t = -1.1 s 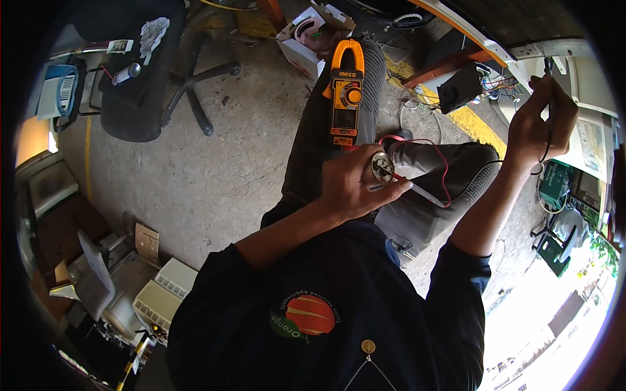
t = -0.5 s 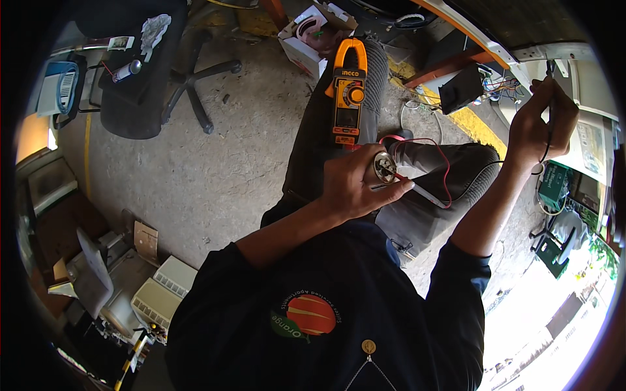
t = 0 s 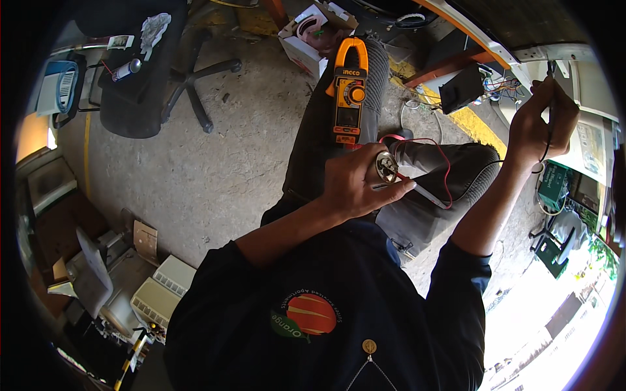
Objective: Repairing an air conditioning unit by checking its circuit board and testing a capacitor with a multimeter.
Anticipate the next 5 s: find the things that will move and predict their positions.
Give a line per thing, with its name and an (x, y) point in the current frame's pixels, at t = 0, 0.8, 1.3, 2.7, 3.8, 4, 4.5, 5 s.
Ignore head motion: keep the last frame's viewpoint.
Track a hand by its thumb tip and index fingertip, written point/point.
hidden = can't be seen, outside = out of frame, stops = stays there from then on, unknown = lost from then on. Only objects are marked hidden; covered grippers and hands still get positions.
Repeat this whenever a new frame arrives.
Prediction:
silver cylindrical capacitor: (383, 168) hidden hidden (385, 155) (387, 168) stops
grey test probe with black lead: (551, 95) (551, 95) (551, 96) (441, 220) (441, 199) stops
grey test probe with red lead: (421, 190) hidden hidden (427, 176) (413, 176) stops
right hand: (545, 77)/(549, 82) (544, 77)/(548, 80) (544, 78)/(548, 81) (457, 242)/(437, 211) (453, 199)/(435, 185) (448, 193)/(433, 183) stops

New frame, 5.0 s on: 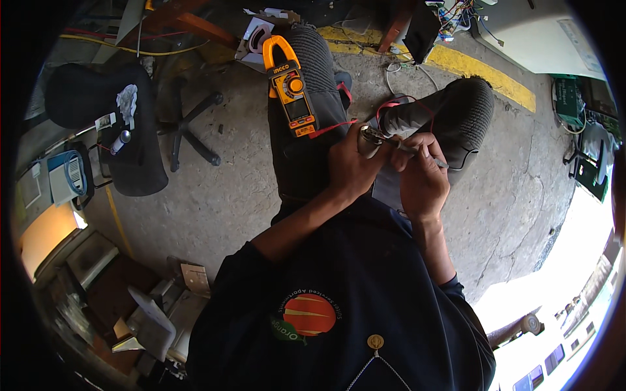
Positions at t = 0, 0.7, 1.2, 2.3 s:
grey test probe with black lead: (422, 154) (442, 146) (433, 145) (421, 164)
grey test probe with red lead: (394, 142) (408, 152) hidden hidden
left hand: (388, 142)/(375, 131) (399, 148)/(375, 128) (402, 159)/(394, 143) (385, 148)/(386, 139)
right hand: (427, 146)/(407, 139) (457, 144)/(439, 137) (442, 142)/(426, 130) (429, 176)/(405, 152)

